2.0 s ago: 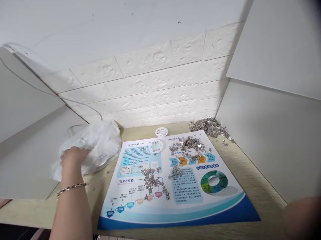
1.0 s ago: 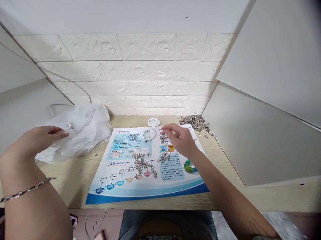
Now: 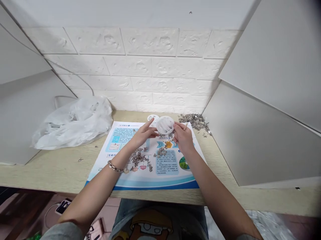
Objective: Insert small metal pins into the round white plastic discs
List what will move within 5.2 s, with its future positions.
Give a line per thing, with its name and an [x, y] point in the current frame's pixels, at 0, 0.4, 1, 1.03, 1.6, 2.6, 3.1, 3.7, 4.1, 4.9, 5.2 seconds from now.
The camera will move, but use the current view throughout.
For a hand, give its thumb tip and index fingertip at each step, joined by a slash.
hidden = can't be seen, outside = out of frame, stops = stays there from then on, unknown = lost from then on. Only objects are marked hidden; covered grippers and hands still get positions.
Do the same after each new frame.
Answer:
round white plastic disc: [165, 125] [147, 120] [146, 122] [146, 122] [151, 127] [156, 137] [155, 136] [155, 137] [155, 132] [159, 136] [160, 138]
left hand: [155, 130]/[158, 120] [145, 120]/[146, 125] [143, 120]/[145, 126] [144, 121]/[145, 126] [150, 126]/[149, 132] [158, 134]/[157, 141] [158, 136]/[159, 141] [157, 132]/[158, 136] [158, 132]/[158, 136] [162, 144]/[161, 128] [162, 146]/[166, 132]
right hand: [173, 125]/[172, 123] [157, 136]/[155, 135] [144, 158]/[145, 161] [144, 158]/[145, 162] [147, 155]/[148, 160] [160, 133]/[159, 133] [159, 134]/[157, 136] [160, 136]/[158, 135] [159, 135]/[159, 136] [165, 132]/[162, 134] [165, 133]/[162, 132]

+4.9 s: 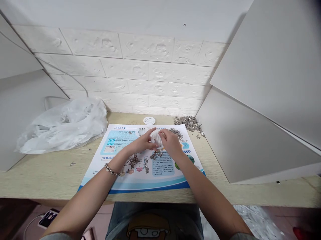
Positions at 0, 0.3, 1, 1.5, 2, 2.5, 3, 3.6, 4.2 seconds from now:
left hand: [159, 146]/[158, 130] [159, 148]/[162, 134] [160, 147]/[163, 134] [160, 146]/[162, 135] [159, 145]/[163, 137] [160, 146]/[164, 136] [160, 146]/[165, 135] [161, 141]/[163, 133] [159, 138]/[158, 133]
right hand: [161, 134]/[159, 136] [161, 135]/[158, 134] [161, 135]/[158, 134] [160, 135]/[158, 135] [160, 135]/[158, 136] [160, 136]/[158, 136] [160, 136]/[159, 137] [158, 133]/[164, 141] [160, 115]/[156, 125]

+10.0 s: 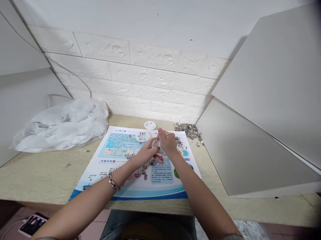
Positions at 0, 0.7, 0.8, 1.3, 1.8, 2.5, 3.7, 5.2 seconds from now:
round white plastic disc: [158, 147] [156, 146] [156, 146] [151, 143] [157, 142] [159, 144] [157, 139] [154, 140]
thin stick tool: [167, 135] [167, 134] [166, 134] [159, 139] [181, 133] hidden hidden hidden
left hand: [161, 149]/[162, 140] [158, 148]/[161, 140] [158, 148]/[161, 141] [155, 147]/[159, 143] [158, 144]/[158, 134] [157, 152]/[163, 140] [158, 142]/[160, 133] [156, 139]/[156, 140]
right hand: [159, 129]/[158, 141] [159, 127]/[158, 139] [157, 128]/[157, 139] [151, 134]/[155, 142] [176, 125]/[166, 128] [163, 137]/[163, 132] [161, 141]/[167, 145] [156, 142]/[155, 152]

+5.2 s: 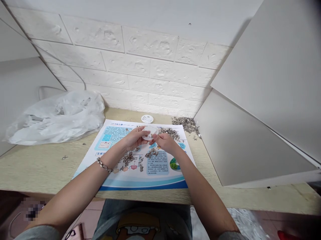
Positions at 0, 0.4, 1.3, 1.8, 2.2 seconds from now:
round white plastic disc: [150, 133] [148, 130] [145, 124] [128, 112] [128, 114]
left hand: [152, 132]/[151, 133] [151, 132]/[150, 125] [144, 126]/[146, 121] [127, 112]/[129, 112] [122, 110]/[127, 111]
right hand: [152, 134]/[151, 145] [151, 135]/[150, 144] [156, 129]/[160, 141] [153, 145]/[154, 149] [167, 137]/[167, 141]

